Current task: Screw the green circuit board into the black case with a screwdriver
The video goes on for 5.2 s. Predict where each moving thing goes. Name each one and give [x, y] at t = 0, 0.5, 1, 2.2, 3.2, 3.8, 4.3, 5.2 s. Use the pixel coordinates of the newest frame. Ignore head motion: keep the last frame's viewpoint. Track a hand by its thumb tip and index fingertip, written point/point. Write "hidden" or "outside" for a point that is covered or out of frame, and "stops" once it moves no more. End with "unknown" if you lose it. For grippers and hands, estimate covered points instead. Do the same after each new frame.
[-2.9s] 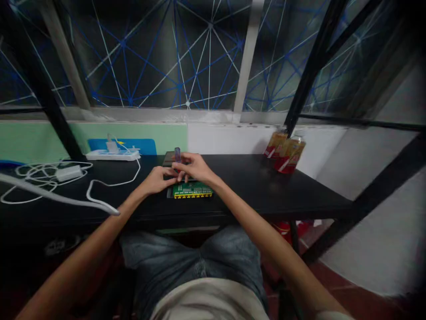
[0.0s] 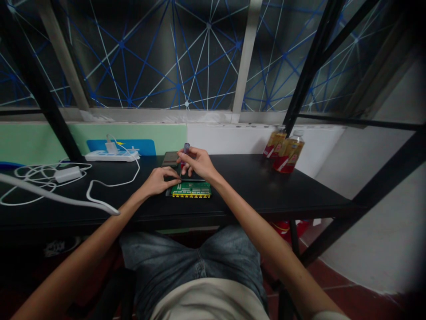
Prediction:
screwdriver with purple and red handle: [185, 155] [220, 157] [223, 175] hidden hidden hidden hidden [223, 174]
green circuit board with yellow ports: [191, 189] [191, 189] [191, 189] [191, 181] [192, 173] [190, 167] [188, 172] [191, 188]
left hand: [181, 181]/[182, 182] [188, 170]/[190, 171] [182, 173]/[183, 172] [179, 193]/[176, 171] [179, 180]/[178, 164] [174, 161]/[169, 181] [175, 171]/[177, 172] [179, 199]/[181, 183]
right hand: [178, 155]/[178, 155] [214, 149]/[217, 148] [217, 169]/[223, 168] [201, 190]/[208, 172] [203, 179]/[207, 168] [203, 156]/[213, 173] [201, 170]/[210, 177] [201, 199]/[211, 190]

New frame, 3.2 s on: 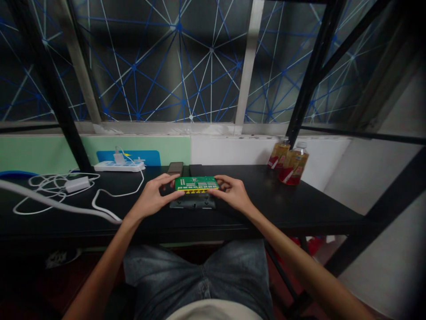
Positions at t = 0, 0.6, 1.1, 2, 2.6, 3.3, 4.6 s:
screwdriver with purple and red handle: hidden hidden hidden [227, 186] [227, 186] [231, 189] [209, 170]
green circuit board with yellow ports: [196, 185] [195, 179] [193, 183] [196, 200] stops
black metal case tray: [192, 203] [192, 203] [192, 203] [192, 203] [192, 203] [195, 192] [194, 192]
left hand: [184, 192]/[183, 176] [180, 173]/[174, 193] [180, 183]/[182, 183] [183, 211]/[186, 194] [184, 209]/[187, 195] [192, 215]/[193, 188] [195, 173]/[198, 184]
right hand: [208, 191]/[212, 180] [207, 168]/[217, 185] [205, 182]/[214, 188] [206, 211]/[216, 201] [207, 209]/[219, 204] [225, 183]/[233, 181] [206, 171]/[209, 164]

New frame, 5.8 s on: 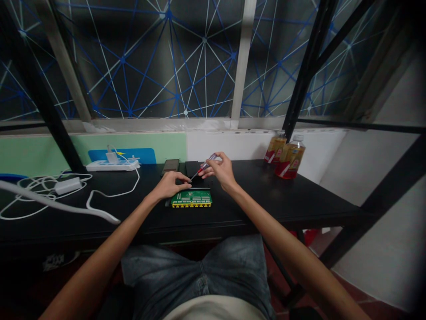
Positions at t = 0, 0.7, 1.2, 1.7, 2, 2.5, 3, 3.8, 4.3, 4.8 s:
left hand: [191, 185]/[193, 183] [192, 182]/[192, 184] [191, 181]/[191, 182] [191, 184]/[190, 179] [180, 206]/[182, 189] [181, 211]/[183, 196] [178, 207]/[183, 196] stops
right hand: [205, 160]/[213, 158] [207, 158]/[215, 155] [205, 160]/[212, 156] [209, 157]/[214, 153] [210, 157]/[215, 148] [209, 165]/[211, 150] [208, 166]/[209, 152] [206, 169]/[206, 156] [206, 169]/[202, 153] [204, 169]/[203, 153]

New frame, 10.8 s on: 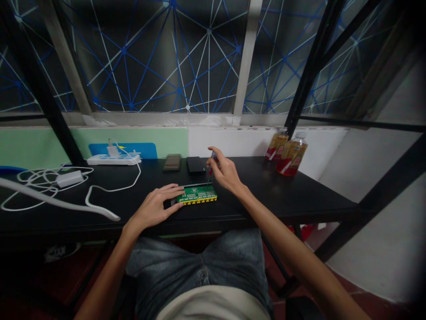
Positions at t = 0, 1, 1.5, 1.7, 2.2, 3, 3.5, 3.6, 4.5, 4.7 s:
screwdriver with purple and red handle: [212, 163] [211, 163] [210, 162] [210, 163] [208, 164] [204, 166] [196, 171] [193, 171] stops
left hand: [183, 204]/[187, 193] [183, 204]/[187, 192] [183, 204]/[187, 192] [183, 204]/[187, 192] [180, 204]/[186, 194] [180, 205]/[186, 193] [175, 191]/[177, 182] [175, 191]/[176, 185] [172, 189]/[174, 191] [172, 189]/[174, 191]
right hand: [211, 161]/[207, 149] [208, 163]/[207, 151] [208, 162]/[205, 153] [207, 162]/[205, 154] [205, 164]/[208, 159] [200, 169]/[203, 165] [197, 165]/[204, 161] [194, 166]/[201, 162] stops

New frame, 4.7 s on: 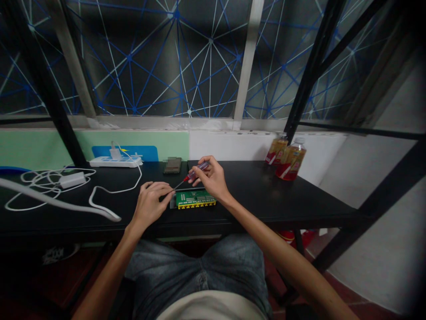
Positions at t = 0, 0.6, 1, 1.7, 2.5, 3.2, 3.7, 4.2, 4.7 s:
screwdriver with purple and red handle: [193, 175] [193, 175] [193, 174] [204, 172] [199, 173] [201, 173] [199, 172] [199, 172] [202, 173]
left hand: [173, 192]/[175, 194] [174, 193]/[177, 194] [177, 194]/[178, 191] [185, 208]/[188, 197] [184, 208]/[188, 197] [184, 208]/[188, 196] [185, 208]/[189, 196] [185, 209]/[187, 192] [185, 210]/[185, 192]
right hand: [193, 168]/[199, 165] [192, 172]/[195, 168] [192, 171]/[196, 163] [200, 172]/[202, 159] [200, 174]/[194, 160] [194, 177]/[193, 161] [198, 175]/[194, 159] stops

